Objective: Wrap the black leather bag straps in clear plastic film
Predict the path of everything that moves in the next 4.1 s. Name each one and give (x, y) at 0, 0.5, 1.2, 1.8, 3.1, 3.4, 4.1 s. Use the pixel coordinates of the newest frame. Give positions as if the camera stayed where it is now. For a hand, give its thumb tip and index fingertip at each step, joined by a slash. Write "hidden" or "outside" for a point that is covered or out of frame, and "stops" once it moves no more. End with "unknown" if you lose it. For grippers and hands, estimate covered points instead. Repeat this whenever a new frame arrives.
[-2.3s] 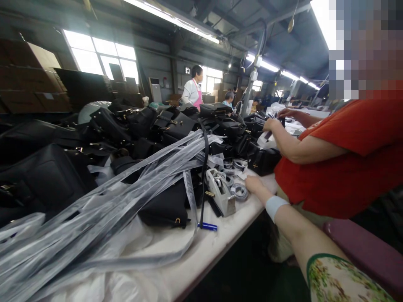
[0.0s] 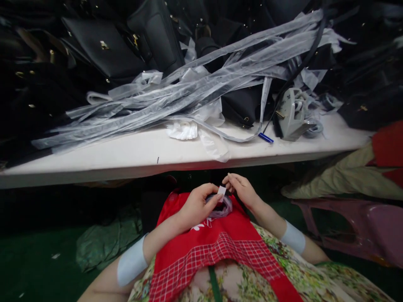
black strap in clear plastic sleeve: (220, 206) (224, 203) (220, 204) (222, 202) hidden (241, 187) (225, 183)
small white paper strip: (222, 191) (220, 190) (221, 193) (224, 192) hidden (228, 189) (223, 182)
piece of clear tape: hidden hidden hidden hidden (308, 120) (303, 140) (227, 186)
left hand: (221, 194)/(222, 197) (218, 189)/(219, 194) (220, 186)/(219, 189) (228, 197)/(227, 192) unknown
right hand: (224, 178)/(222, 186) (222, 186)/(221, 190) (222, 188)/(221, 191) (227, 187)/(226, 190) (313, 119)/(309, 124) (303, 133)/(303, 140) (227, 186)/(229, 192)

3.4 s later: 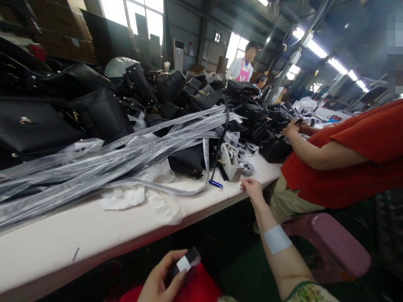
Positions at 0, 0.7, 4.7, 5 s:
black strap in clear plastic sleeve: (185, 264) (187, 249) (262, 153) (262, 153)
black strap in clear plastic sleeve: hidden hidden (189, 284) (197, 286)
small white paper strip: (183, 264) (175, 256) hidden hidden
piece of clear tape: (242, 182) (180, 261) hidden hidden
left hand: (186, 266)/(189, 254) (177, 266)/(180, 247) outside (178, 301)/outside
right hand: (240, 177)/(243, 182) (179, 263)/(185, 270) (235, 276)/(235, 277) (228, 277)/(223, 271)

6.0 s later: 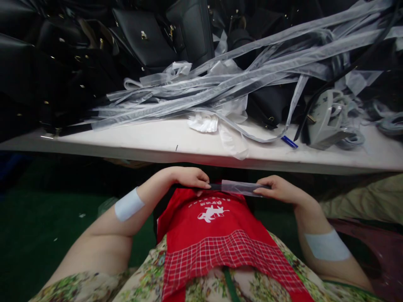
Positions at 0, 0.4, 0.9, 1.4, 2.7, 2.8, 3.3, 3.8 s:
black strap in clear plastic sleeve: (234, 187) (233, 189) (230, 191) (221, 200) (298, 158) (300, 151) hidden (356, 83)
left hand: (215, 189)/(204, 195) (207, 188)/(198, 194) (205, 190)/(205, 193) (215, 205)/(208, 207) (333, 173)/(256, 165) (306, 161)/(254, 158) unknown
right hand: (252, 192)/(256, 196) (257, 189)/(261, 197) (251, 189)/(254, 197) (234, 194)/(232, 201) (330, 152)/(275, 169) (344, 145)/(280, 166) unknown

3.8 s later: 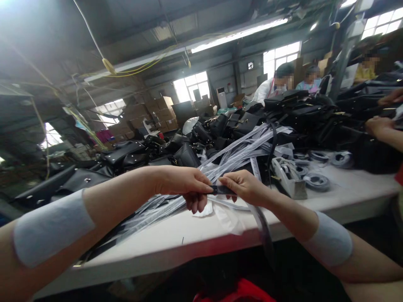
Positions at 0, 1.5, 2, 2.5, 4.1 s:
black strap in clear plastic sleeve: (220, 190) (230, 198) (256, 209) (259, 216) (243, 233)
right hand: (219, 180)/(227, 195) (236, 219)/(230, 223) (263, 217)/(259, 208) (270, 237)/(266, 245) (249, 264)/(248, 274)

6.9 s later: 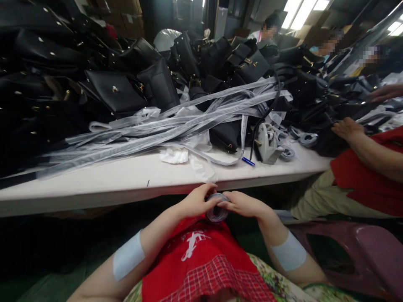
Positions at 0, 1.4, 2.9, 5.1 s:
black strap in clear plastic sleeve: (217, 207) (203, 185) (213, 226) hidden
left hand: (219, 198)/(219, 191) (195, 169)/(199, 173) (218, 215)/(220, 216) unknown
right hand: (219, 204)/(221, 205) (207, 183)/(205, 187) (214, 227)/(212, 226) (256, 188)/(255, 171)

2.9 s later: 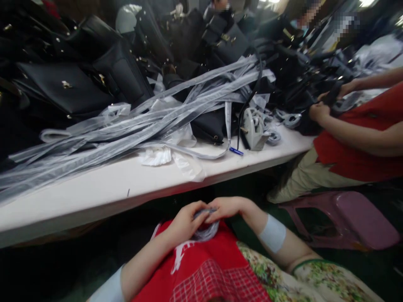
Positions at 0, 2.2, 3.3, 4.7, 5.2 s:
black strap in clear plastic sleeve: (205, 225) hidden (201, 223) (213, 214) (208, 225)
small white paper strip: hidden (251, 149) (207, 223) (205, 207) (209, 211)
right hand: (206, 225)/(204, 224) (243, 181)/(240, 163) (210, 227)/(214, 230) (209, 207)/(205, 210) (209, 211)/(207, 210)

